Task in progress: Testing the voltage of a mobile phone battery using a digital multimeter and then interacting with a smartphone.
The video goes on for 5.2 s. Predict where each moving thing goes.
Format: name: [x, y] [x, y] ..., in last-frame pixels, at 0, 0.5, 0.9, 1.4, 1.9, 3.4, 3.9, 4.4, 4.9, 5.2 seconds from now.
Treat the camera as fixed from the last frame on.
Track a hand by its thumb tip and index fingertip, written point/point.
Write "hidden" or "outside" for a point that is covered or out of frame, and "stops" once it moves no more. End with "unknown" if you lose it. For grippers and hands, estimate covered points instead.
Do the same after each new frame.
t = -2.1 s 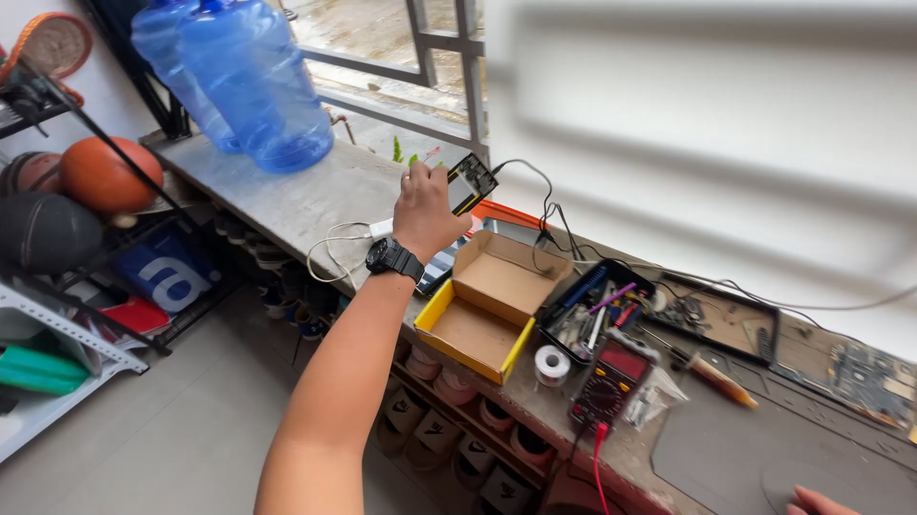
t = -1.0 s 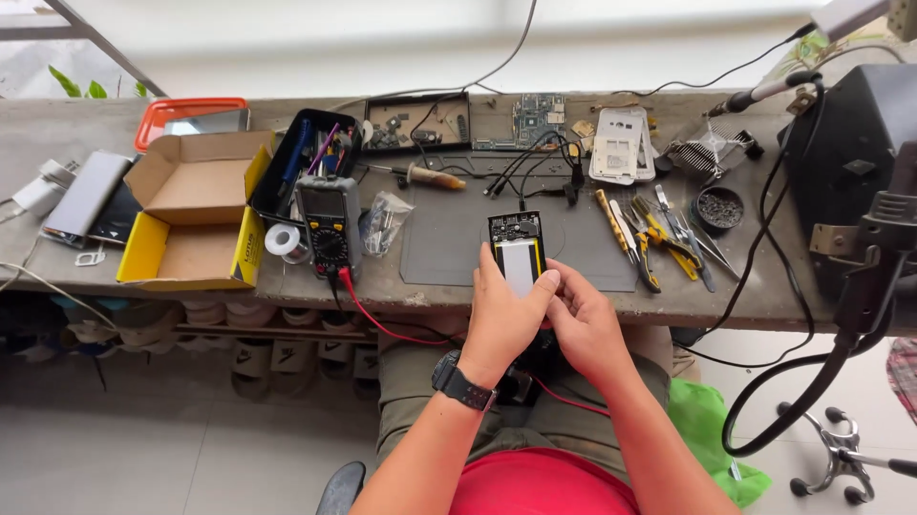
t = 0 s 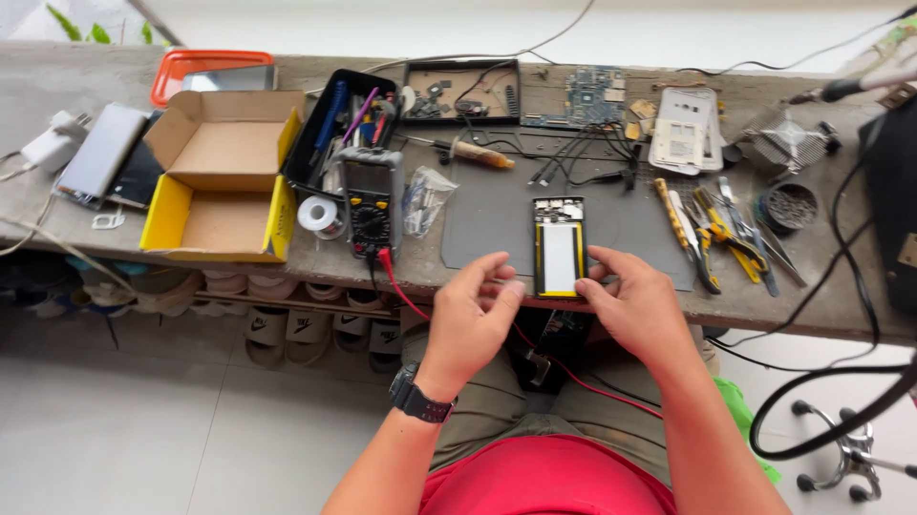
left hand: [513, 284]/[500, 256] [402, 250]/[334, 221] [390, 242]/[357, 229] [392, 223]/[377, 232] [389, 226]/[375, 235] [383, 231]/[386, 217] [435, 325]/[417, 308] [466, 320]/[458, 312] [473, 335]/[480, 336] [407, 335]/[451, 341]
right hand: [584, 283]/[590, 253] [503, 265]/[502, 238] [422, 250]/[415, 214] [422, 251]/[415, 223] [419, 253]/[414, 222] [420, 252]/[415, 222] [470, 349]/[460, 340] [491, 338]/[492, 333] [511, 380]/[513, 377] [589, 370]/[588, 385]

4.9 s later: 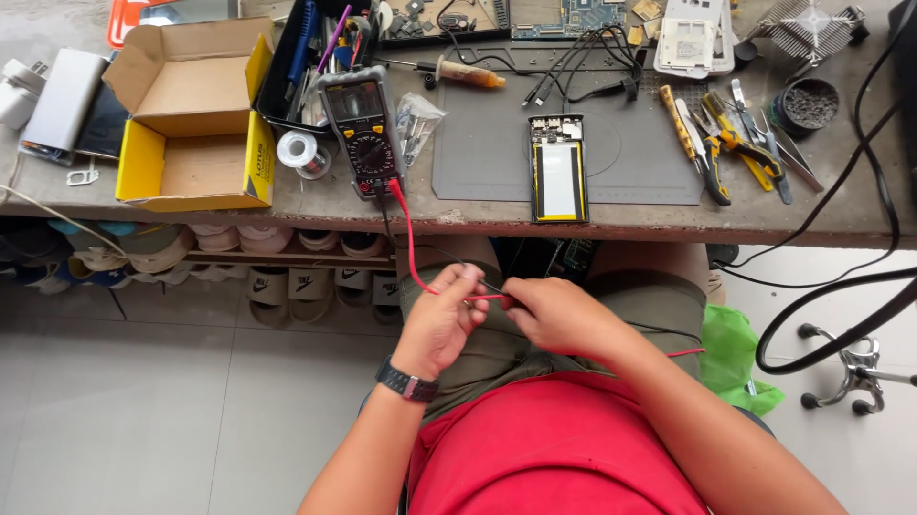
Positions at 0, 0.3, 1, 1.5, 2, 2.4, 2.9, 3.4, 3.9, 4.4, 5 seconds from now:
test probe with red lead: [682, 352] [675, 343] [654, 318] [575, 346] [584, 256] [645, 135] [641, 118] [614, 122] [609, 123] [604, 126] [601, 127]
test probe with black lead: hidden hidden hidden [554, 330] [505, 287] [456, 181] [500, 127] [519, 137] stops
left hand: [471, 271]/[478, 272] [402, 271]/[448, 276] [349, 274]/[376, 209] [592, 336]/[591, 348] [538, 275]/[548, 245] [491, 169]/[482, 166] [522, 133]/[524, 125] [534, 140]/[538, 132] stops
right hand: [512, 312]/[514, 309] [590, 292]/[589, 308] [618, 286]/[603, 295] [542, 279]/[515, 290] [542, 270]/[532, 255] [633, 129]/[634, 120] [609, 127]/[609, 121] [579, 130]/[586, 123] [576, 131]/[580, 124] stops

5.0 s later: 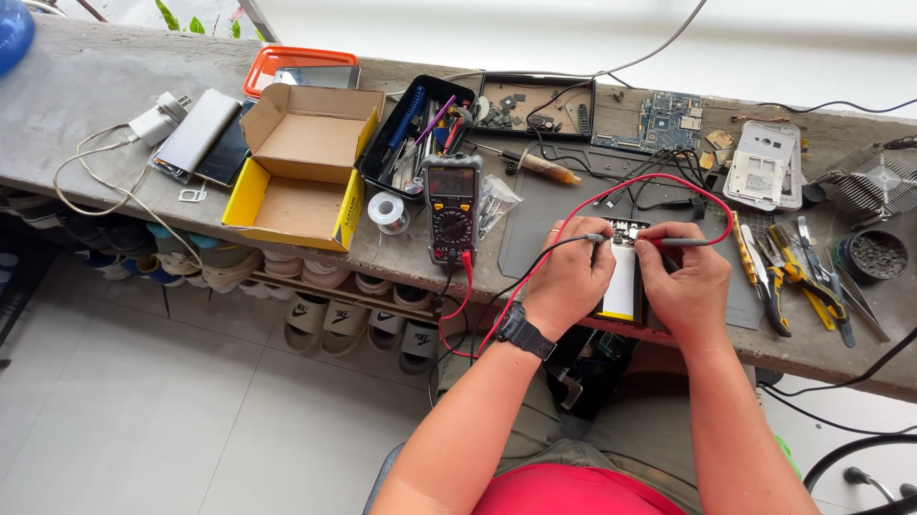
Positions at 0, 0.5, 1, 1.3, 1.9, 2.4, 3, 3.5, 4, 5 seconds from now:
test probe with red lead: [673, 242] [674, 242] [674, 243] [675, 240] [493, 359] [427, 375] [394, 337] [478, 315] [454, 298] hidden
test probe with black lead: [595, 239] [595, 239] [595, 241] [594, 238] [512, 378] [425, 361] [390, 324] [475, 312] [451, 293] hidden
left hand: [607, 246]/[611, 238] [608, 247]/[612, 239] [606, 246]/[610, 240] [611, 245]/[614, 239] [515, 347]/[529, 381] [447, 351]/[457, 363] [419, 320]/[429, 321] [497, 305]/[507, 306] [470, 299]/[473, 300] [464, 339]/[455, 336]
right hand: [644, 241]/[649, 237] [644, 241]/[648, 237] [643, 241]/[648, 236] [644, 240]/[650, 235] [565, 421]/[554, 403] [616, 386]/[584, 379] [466, 347]/[460, 352] [520, 344]/[509, 337] [554, 370]/[554, 351] [557, 359]/[541, 348]

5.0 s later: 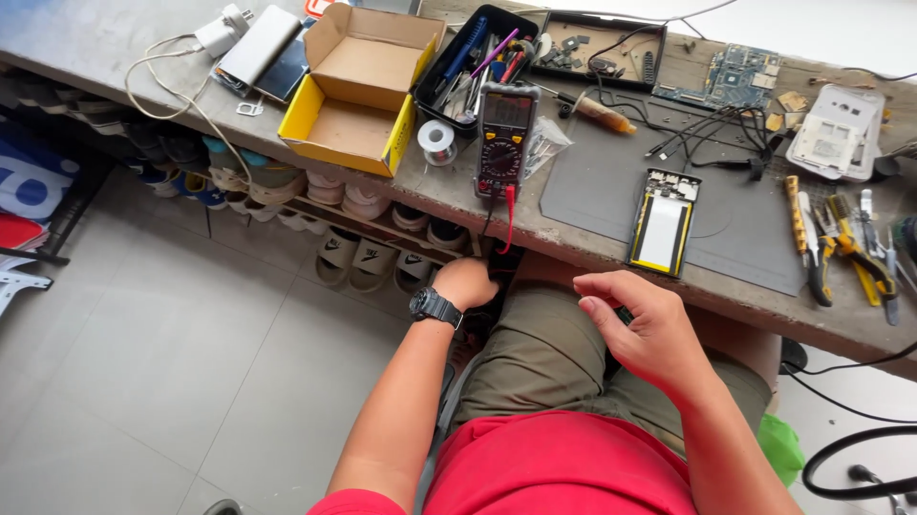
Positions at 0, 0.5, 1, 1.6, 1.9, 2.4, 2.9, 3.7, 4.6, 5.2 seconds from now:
opened black device with exposed battery: [663, 223] [663, 223] [663, 223] [667, 229] [663, 230] [688, 217] [687, 223] stops
left hand: [491, 283]/[481, 280] [564, 276]/[544, 280] [627, 226]/[632, 210] [659, 234]/[631, 206] [654, 236]/[642, 213] [671, 224]/[672, 197] [670, 229]/[669, 203] [669, 232]/[668, 206] [660, 228]/[662, 208] [661, 227]/[665, 209]
right hand: [588, 295]/[574, 282] [647, 268]/[636, 263] [720, 221]/[715, 214] [707, 228]/[699, 222] [703, 228]/[696, 223] [721, 228]/[719, 207] [718, 233]/[719, 211] [715, 234]/[715, 215] stops

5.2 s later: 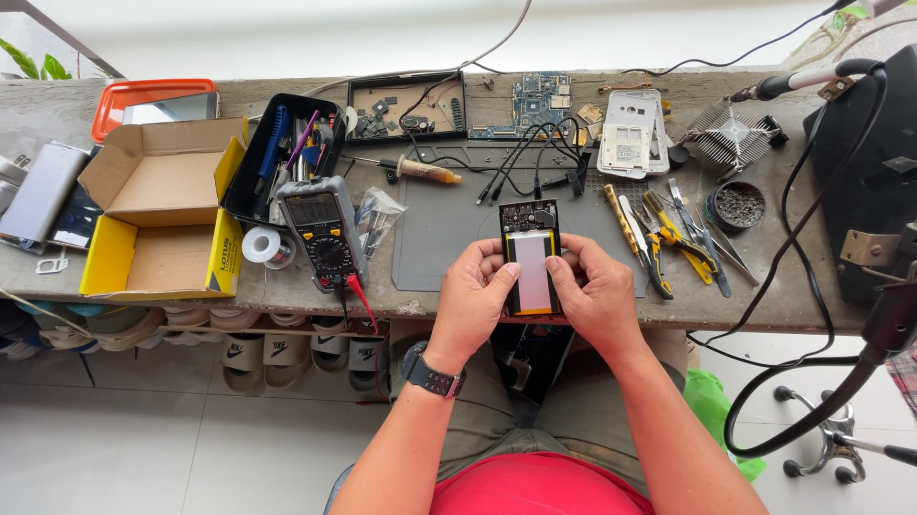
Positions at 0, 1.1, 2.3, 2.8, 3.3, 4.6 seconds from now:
opened black device with exposed battery: [532, 259] [526, 251] [469, 271] [484, 263] [498, 261] [526, 257]
left hand: [511, 265]/[511, 245] [507, 254]/[505, 233] [438, 276]/[441, 250] [459, 272]/[458, 244] [462, 266]/[471, 248] [450, 290]/[453, 268]
right hand: [556, 258]/[553, 242] [565, 256]/[550, 246] [500, 275]/[491, 251] [521, 236]/[507, 228] [533, 234]/[516, 226] [539, 244]/[552, 264]

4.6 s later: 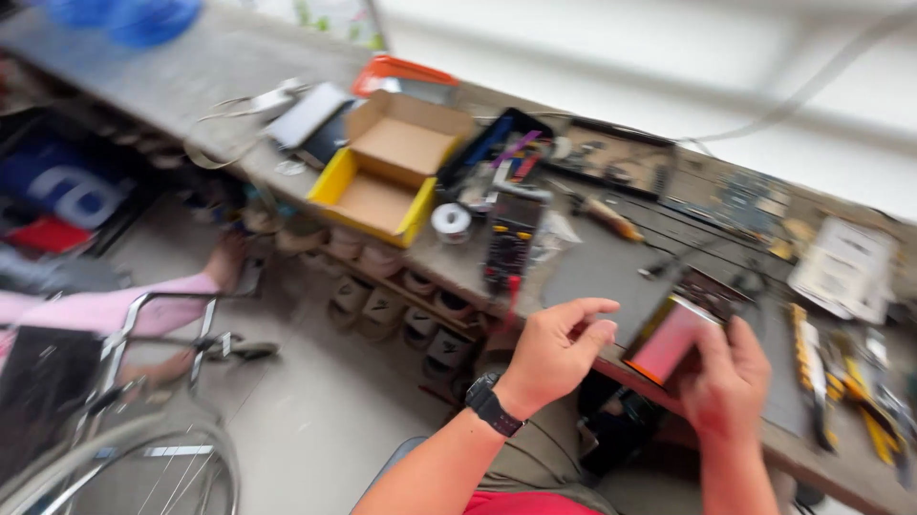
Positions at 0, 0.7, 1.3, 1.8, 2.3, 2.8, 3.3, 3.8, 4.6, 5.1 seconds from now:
opened black device with exposed battery: [682, 329] hidden hidden [675, 318] [723, 340] [720, 345] [714, 342] [720, 346] [733, 354] hidden
silver metal casing: [307, 117] [316, 102] [315, 104] [392, 93] [596, 335] [636, 356] [627, 365] [610, 315] stops
left hand: [605, 326]/[615, 309] [316, 130]/[296, 106] [312, 108]/[298, 110] [380, 95]/[396, 94] [621, 361]/[643, 326] [621, 352]/[664, 330] [632, 353]/[665, 336] [612, 341]/[589, 300] [318, 153]/[308, 135] [346, 153]/[320, 108]

